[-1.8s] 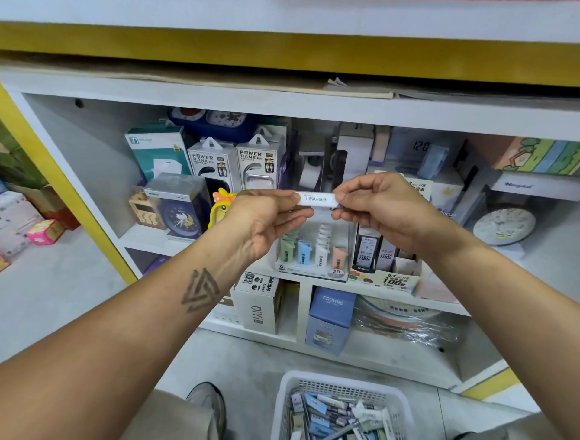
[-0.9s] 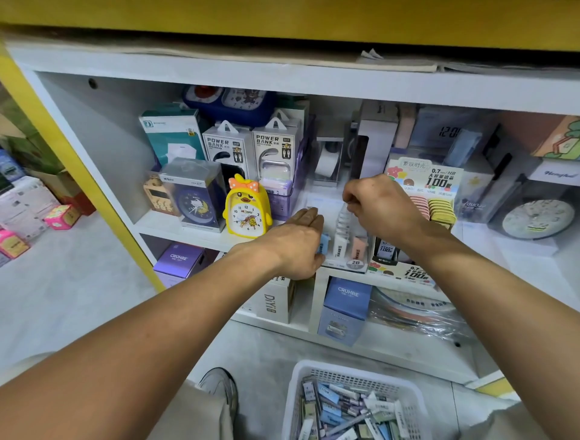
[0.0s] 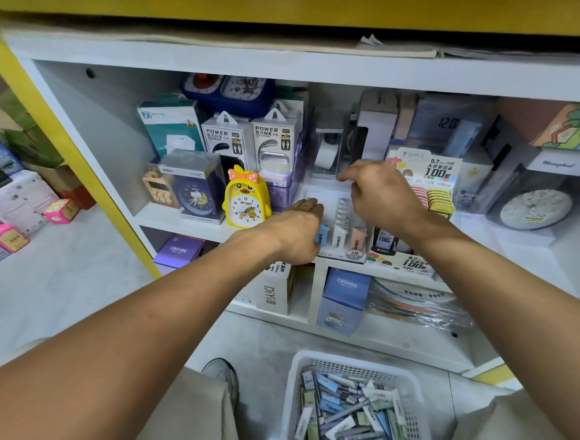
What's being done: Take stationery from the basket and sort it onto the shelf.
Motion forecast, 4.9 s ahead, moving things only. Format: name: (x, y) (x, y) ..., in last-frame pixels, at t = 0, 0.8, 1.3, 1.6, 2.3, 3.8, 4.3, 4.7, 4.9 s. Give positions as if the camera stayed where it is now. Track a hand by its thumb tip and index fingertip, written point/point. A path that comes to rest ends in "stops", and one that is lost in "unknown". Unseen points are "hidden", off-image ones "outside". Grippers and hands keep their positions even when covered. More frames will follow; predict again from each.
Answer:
bunch of lead cases and pencils: hidden hidden hidden hidden hidden (347, 394) (343, 412) (348, 405) (340, 399)
white-capped lead refill case: hidden hidden hidden hidden hidden hidden hidden (363, 409) (379, 398)
yellow-capped lead refill case: hidden hidden hidden hidden hidden hidden outside outside (338, 434)
left hand: (316, 240)/(318, 208) (341, 401)/(334, 388) (330, 428)/(338, 376) (345, 427)/(343, 382) (326, 408)/(319, 380) (359, 396)/(343, 392) (365, 412)/(351, 399) (365, 408)/(353, 391) (358, 404)/(346, 386)
right hand: (363, 185)/(342, 174) (397, 419)/(389, 406) outside/(401, 409) outside/(397, 414) (382, 418)/(386, 404) (357, 412)/(369, 400) (354, 422)/(360, 383) (363, 412)/(368, 388) (386, 410)/(379, 393)

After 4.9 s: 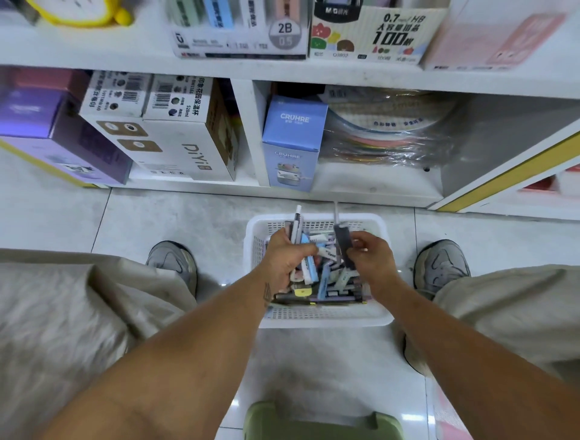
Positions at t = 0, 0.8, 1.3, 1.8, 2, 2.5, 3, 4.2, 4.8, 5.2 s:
bunch of lead cases and pencils: (303, 254) (334, 166) outside outside outside outside outside outside outside outside
white-capped lead refill case: (343, 245) (404, 157) outside outside outside outside stops
small blue lead case: hidden (371, 174) outside outside outside outside outside outside outside outside
small white lead case: hidden (346, 175) outside outside outside outside outside outside outside outside
yellow-capped lead refill case: (302, 284) (308, 213) outside outside outside outside outside (76, 3) outside outside
left hand: (321, 255)/(309, 241) (405, 154)/(384, 154) outside outside outside outside outside outside outside outside
right hand: (351, 254)/(343, 240) (422, 168)/(410, 147) outside outside outside outside outside outside outside outside

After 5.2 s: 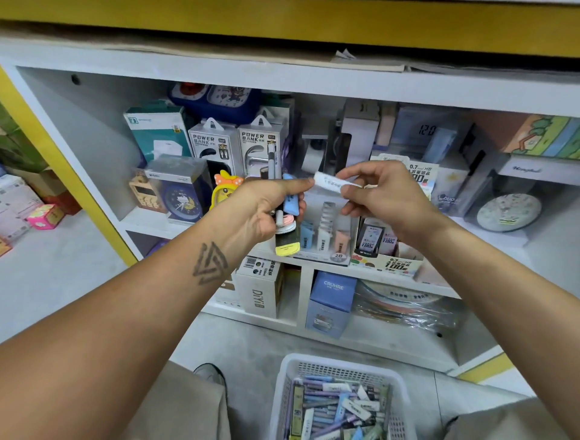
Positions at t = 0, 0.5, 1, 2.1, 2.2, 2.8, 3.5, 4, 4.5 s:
bunch of lead cases and pencils: (285, 210) (269, 211) (265, 210) (281, 213) (284, 214) (270, 212) (267, 208) (287, 190) (334, 200)
small white lead case: (333, 183) (328, 194) (335, 183) (322, 202) hidden hidden hidden hidden hidden
small blue lead case: (291, 196) (276, 198) (272, 195) (291, 195) (294, 199) (314, 196) (308, 220) hidden hidden
yellow-capped lead refill case: (287, 240) (273, 243) (269, 241) (283, 244) (285, 246) (277, 235) (279, 225) (302, 209) (406, 198)
left hand: (315, 186)/(306, 190) (298, 189)/(290, 190) (294, 185)/(281, 187) (300, 167)/(302, 187) (305, 167)/(309, 187) (286, 185)/(286, 192) (278, 189)/(280, 191) (296, 169)/(296, 171) (358, 188)/(355, 189)
right hand: (343, 191)/(339, 182) (342, 194)/(334, 182) (340, 170)/(339, 170) (301, 171)/(297, 177) (295, 185)/(291, 184) (320, 189)/(317, 184) (311, 213)/(308, 216) (310, 225)/(308, 212) (448, 188)/(444, 185)

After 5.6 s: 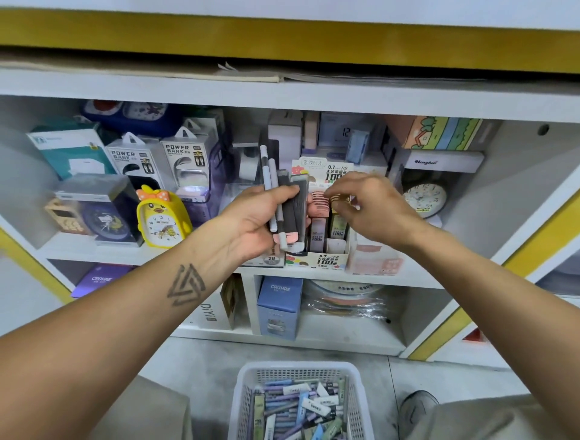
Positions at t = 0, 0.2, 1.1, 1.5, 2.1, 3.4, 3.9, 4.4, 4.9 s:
bunch of lead cases and pencils: (285, 205) (276, 199) (239, 209) (249, 211) (262, 203) (272, 207) (278, 203) hidden hidden
white-capped lead refill case: (298, 213) (295, 199) (301, 220) (298, 235) hidden (297, 239) stops
pink-capped lead refill case: (288, 209) (282, 199) (247, 216) (256, 220) (287, 210) (322, 222) (318, 238) stops
grey mechanical pencil: hidden hidden hidden hidden hidden (272, 220) (282, 216) (326, 188) (387, 182)
grey mechanical pencil: hidden hidden hidden hidden hidden (269, 196) (275, 198) (291, 185) (319, 188)
left hand: (299, 192)/(307, 193) (292, 180)/(302, 182) (260, 196)/(261, 196) (268, 203)/(266, 204) (285, 190)/(297, 192) (287, 187)/(294, 196) (293, 198)/(308, 204) (305, 197)/(315, 192) (333, 179)/(342, 194)
right hand: (335, 201)/(327, 197) (300, 211)/(304, 216) (306, 209)/(299, 195) (294, 221)/(297, 215) (296, 185)/(297, 185) (322, 204)/(325, 196) (304, 179)/(301, 182) (356, 170)/(354, 161) (381, 181)/(392, 160)

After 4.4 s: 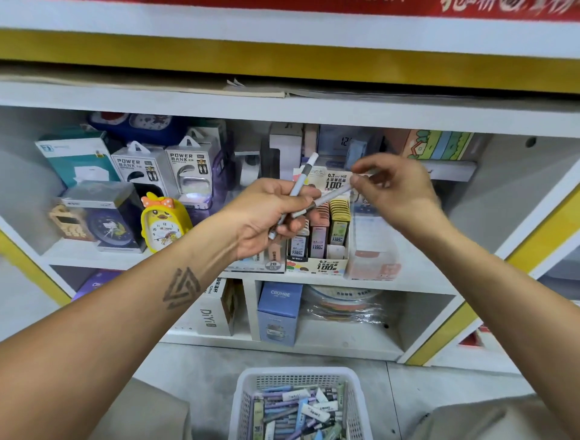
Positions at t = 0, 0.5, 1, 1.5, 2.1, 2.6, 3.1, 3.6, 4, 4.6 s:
grey mechanical pencil: (328, 196) (386, 190) (364, 191) (356, 197) hidden hidden hidden (356, 205) stops
grey mechanical pencil: (295, 193) (322, 196) (325, 207) (320, 212) (347, 225) (379, 203) (369, 211) (364, 207) stops
left hand: (308, 204)/(317, 200) (335, 187)/(343, 202) (338, 194)/(346, 212) (335, 199)/(343, 216) (359, 217)/(366, 220) (363, 256)/(364, 249) (361, 254)/(359, 256) (358, 253)/(362, 244) (280, 370)/(281, 356) outside/(286, 429)
right hand: (356, 178)/(354, 170) (380, 189)/(391, 169) (366, 182)/(373, 175) (369, 193)/(357, 183) (373, 187)/(369, 182) (391, 183)/(392, 181) (379, 190)/(376, 190) (389, 196)/(375, 187) (343, 381)/(336, 383) outside/(336, 433)

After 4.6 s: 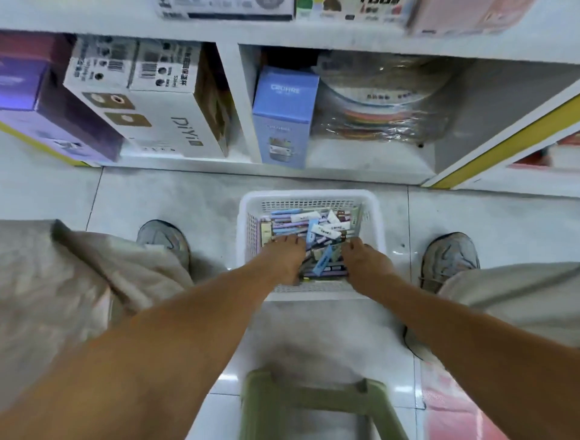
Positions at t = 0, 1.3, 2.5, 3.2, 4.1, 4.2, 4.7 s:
bunch of pens and lead cases: hidden (323, 239) (294, 240) (341, 139) outside outside outside
yellow-capped lead refill case: hidden hidden (310, 246) (405, 151) outside outside outside
left hand: (299, 283)/(296, 246) (317, 262)/(327, 247) (307, 246)/(304, 238) (379, 148)/(379, 127) outside outside outside
right hand: (352, 269)/(347, 249) (337, 244)/(328, 222) (341, 205)/(336, 208) (420, 131)/(405, 114) outside outside outside

